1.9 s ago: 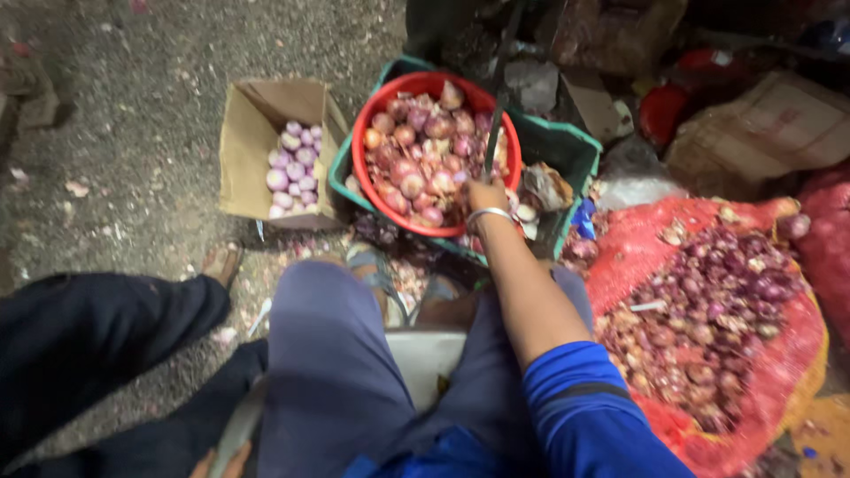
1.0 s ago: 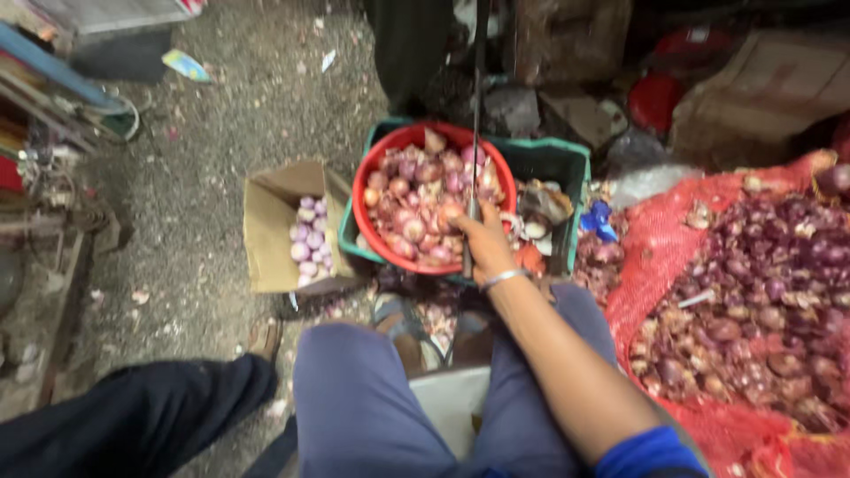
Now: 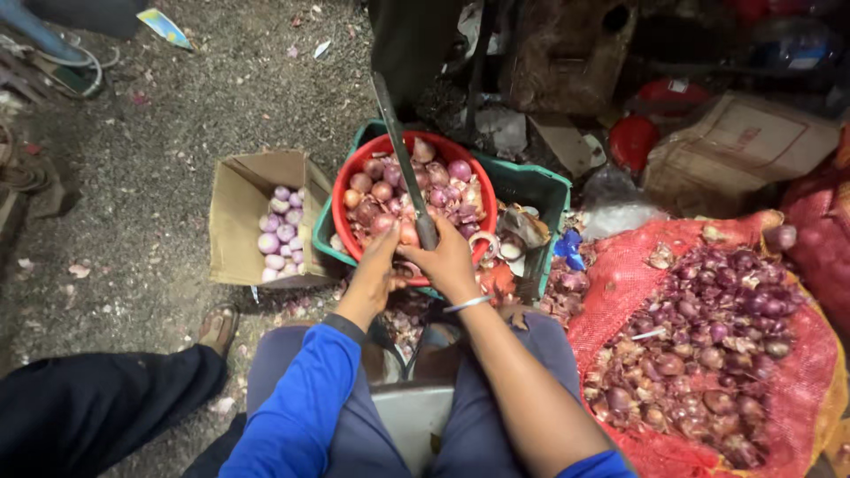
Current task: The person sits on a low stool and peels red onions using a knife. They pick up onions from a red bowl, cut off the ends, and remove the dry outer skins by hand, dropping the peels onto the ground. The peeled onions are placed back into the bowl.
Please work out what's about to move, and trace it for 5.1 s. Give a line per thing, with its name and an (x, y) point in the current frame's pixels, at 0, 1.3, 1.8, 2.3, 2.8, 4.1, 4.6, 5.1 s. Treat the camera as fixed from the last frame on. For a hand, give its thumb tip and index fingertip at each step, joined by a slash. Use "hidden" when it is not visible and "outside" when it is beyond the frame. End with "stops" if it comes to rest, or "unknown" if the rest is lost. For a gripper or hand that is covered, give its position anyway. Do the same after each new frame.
long steel knife with dark handle: (404, 166) (413, 164) (396, 194) (399, 191) (408, 193) (458, 157) (430, 140) (402, 143)
red onion: (406, 234) (409, 241) (401, 252) (404, 250) (411, 249) (397, 199) (399, 205) (394, 214)
left hand: (392, 224)/(405, 234) (421, 251)/(430, 264) (414, 234)/(428, 243) (423, 235)/(427, 253) (432, 235)/(432, 255) (381, 186)/(399, 185) (384, 186)/(397, 190) (369, 185)/(384, 191)
right hand: (400, 246)/(419, 217) (434, 219)/(442, 209) (530, 241)/(457, 225) (492, 156)/(444, 151) (458, 131)/(426, 122) (430, 205)/(435, 190) (405, 218)/(419, 190) (394, 231)/(410, 199)

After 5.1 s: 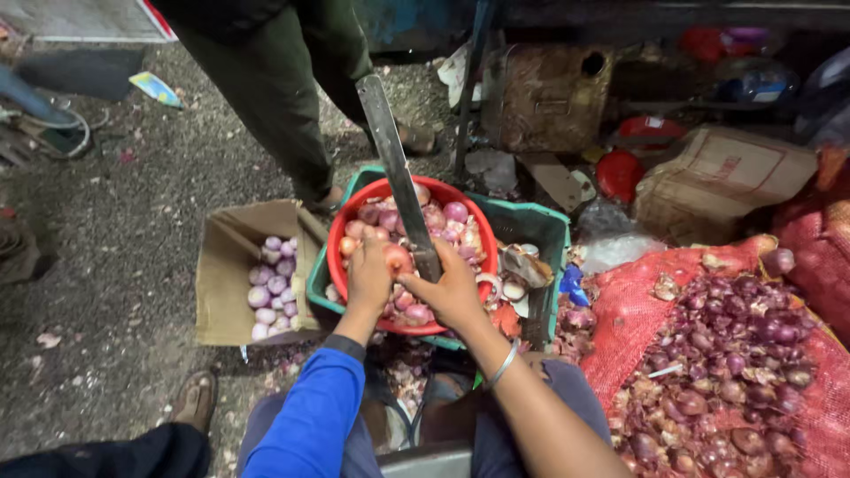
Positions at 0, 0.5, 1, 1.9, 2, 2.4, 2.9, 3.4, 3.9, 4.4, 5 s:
long steel knife with dark handle: (402, 189) (450, 189) (468, 192) (444, 202) (447, 197) (433, 189) (438, 193) (441, 192) (405, 196) (370, 204) (364, 216)
red onion: (394, 260) (410, 247) (414, 248) (410, 259) (414, 256) (408, 255) (401, 248) (413, 255) (377, 247) (368, 252) (356, 256)
left hand: (369, 232)/(382, 237) (423, 248)/(416, 237) (424, 247)/(416, 230) (404, 243)/(413, 233) (406, 244)/(420, 243) (394, 230)/(400, 234) (386, 228)/(374, 242) (371, 226)/(399, 230) (354, 217)/(384, 230) (318, 214)/(382, 216) (296, 223)/(368, 225)
right hand: (399, 279)/(413, 245) (424, 254)/(436, 240) (433, 245)/(442, 229) (402, 269)/(427, 250) (407, 268)/(432, 246) (396, 265)/(425, 236) (406, 265)/(425, 230) (410, 272)/(435, 233) (416, 258)/(413, 251) (396, 273)/(399, 272) (396, 280)/(397, 275)

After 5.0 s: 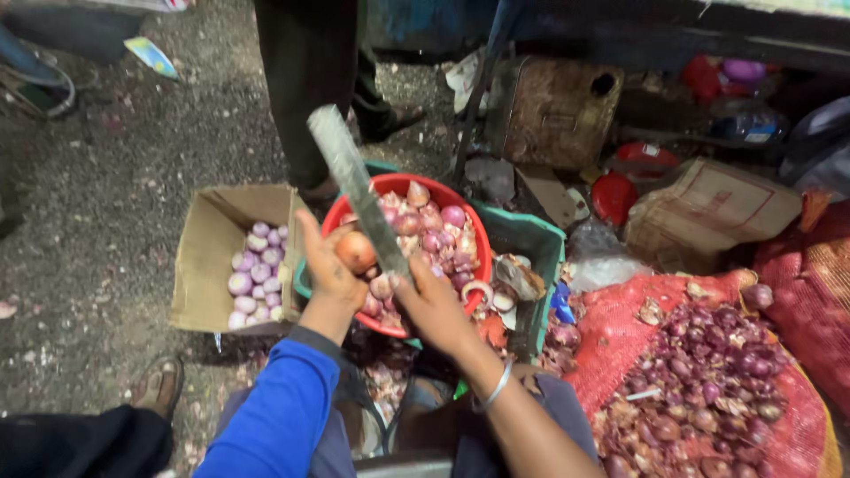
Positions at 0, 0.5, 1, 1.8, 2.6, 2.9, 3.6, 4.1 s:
long steel knife with dark handle: (368, 210) (364, 204) (375, 208) (374, 213) (365, 213) (356, 224) (332, 231) (478, 237)
left hand: (296, 210)/(369, 220) (317, 216)/(363, 219) (308, 212)/(387, 217) (304, 210)/(378, 214) (293, 212)/(373, 214) (279, 218)/(351, 219) (282, 214)/(350, 200) (358, 229)/(366, 222)
right hand: (395, 279)/(395, 274) (392, 280)/(397, 279) (397, 275)/(389, 273) (402, 270)/(396, 267) (395, 282)/(391, 283) (385, 290)/(384, 294) (363, 299)/(357, 299) (497, 227)/(463, 264)

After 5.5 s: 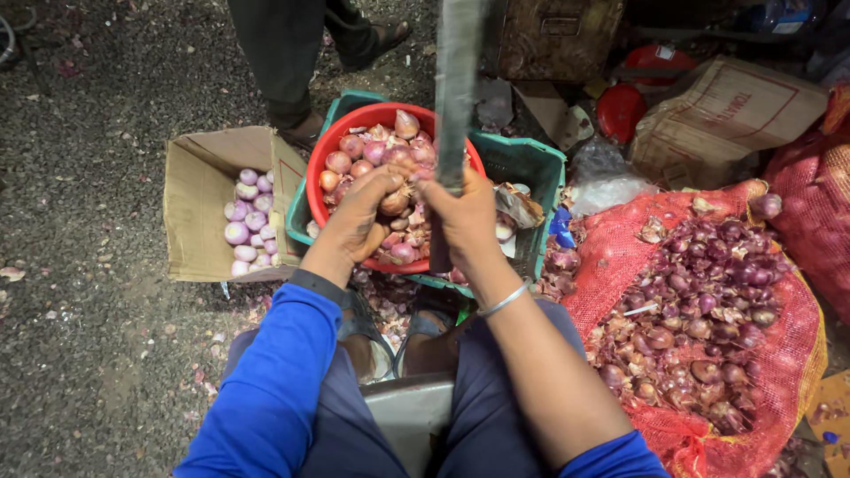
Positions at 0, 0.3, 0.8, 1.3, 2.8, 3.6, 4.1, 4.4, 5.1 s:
long steel knife with dark handle: (452, 126) (510, 110) (369, 135) (365, 140) (338, 173) (540, 129) (368, 139) (354, 142) (354, 138)
red onion: (394, 198) (346, 177) (361, 185) (366, 192) (366, 193) (363, 179) (394, 169) stops
left hand: (393, 179)/(401, 177) (327, 145)/(352, 155) (319, 145)/(367, 150) (316, 156)/(363, 157) (314, 150)/(363, 148) (364, 175)/(353, 143) (395, 184)/(386, 150) stops
right hand: (423, 182)/(430, 185) (480, 167)/(502, 161) (400, 196)/(399, 209) (398, 205)/(398, 219) (368, 221)/(371, 229) (524, 148)/(518, 161) (428, 190)/(430, 177) stops

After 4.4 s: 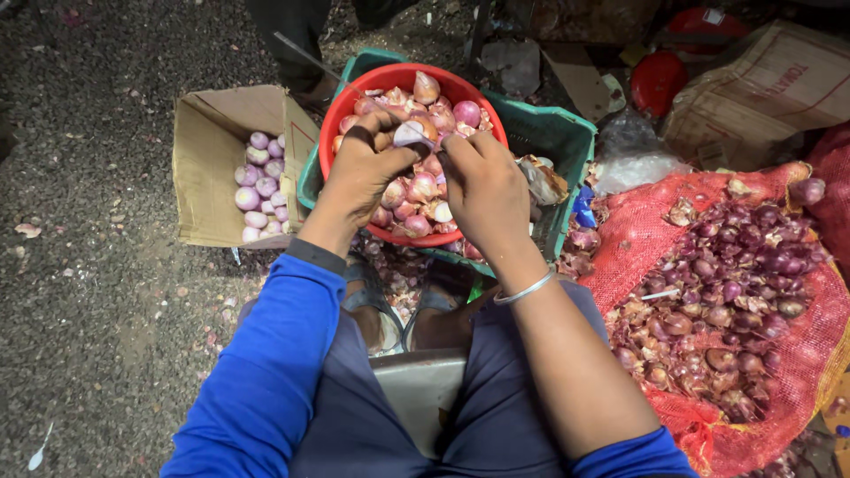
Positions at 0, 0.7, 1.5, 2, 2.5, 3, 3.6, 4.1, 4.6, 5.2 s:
long steel knife with dark handle: (372, 104) (372, 99) (399, 93) (385, 102) (409, 93) (386, 103) (459, 105) (506, 107) (433, 104) (454, 97)
red onion: (413, 134) (412, 137) (421, 139) (414, 139) (419, 136) (412, 134) (422, 139) (434, 158) (424, 145) (427, 148)
left hand: (415, 152)/(410, 121) (413, 151)/(408, 121) (423, 149)/(419, 123) (410, 141)/(413, 122) (414, 141)/(417, 123) (413, 149)/(403, 110) (423, 154)/(421, 120) (419, 161)/(440, 133) (414, 151)/(423, 120) (430, 154)/(432, 125)
right hand: (452, 166)/(452, 148) (453, 164)/(452, 143) (453, 155)/(459, 142) (451, 162)/(449, 141) (460, 152)/(461, 135) (453, 158)/(455, 146) (444, 149)/(455, 131) (480, 134)/(487, 130) (434, 158)/(450, 132) (453, 152)/(456, 144)

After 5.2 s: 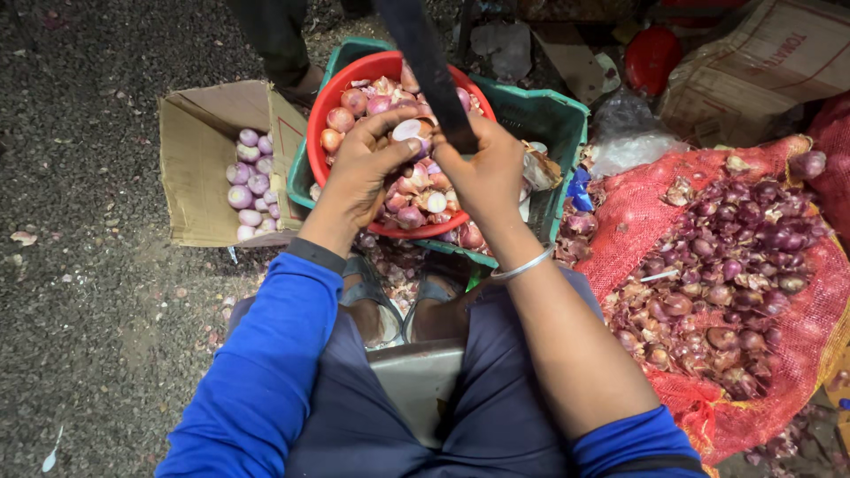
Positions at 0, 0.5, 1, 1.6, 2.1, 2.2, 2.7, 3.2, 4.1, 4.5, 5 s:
long steel knife with dark handle: (436, 82) (483, 69) (366, 84) (388, 80) (380, 76) (381, 77) (367, 82) (393, 81) (362, 93) (383, 91) (356, 93)
red onion: (412, 137) (396, 116) (392, 112) (392, 115) (394, 115) (393, 115) (389, 113) (390, 113) (386, 112) (389, 111) (380, 111)
left hand: (414, 143)/(416, 113) (402, 130)/(381, 83) (400, 132)/(359, 83) (403, 131)/(358, 86) (402, 128)/(358, 89) (402, 131)/(358, 92) (402, 128)/(354, 91) (397, 127)/(355, 95) (394, 130)/(348, 95) (396, 126)/(351, 92) (364, 113)/(357, 98)
right hand: (438, 140)/(441, 132) (485, 107)/(502, 88) (438, 148)/(439, 130) (447, 143)/(447, 125) (445, 144)/(444, 124) (448, 143)/(446, 123) (441, 148)/(440, 127) (447, 140)/(447, 121) (439, 147)/(434, 123) (444, 140)/(443, 122) (428, 148)/(425, 124)

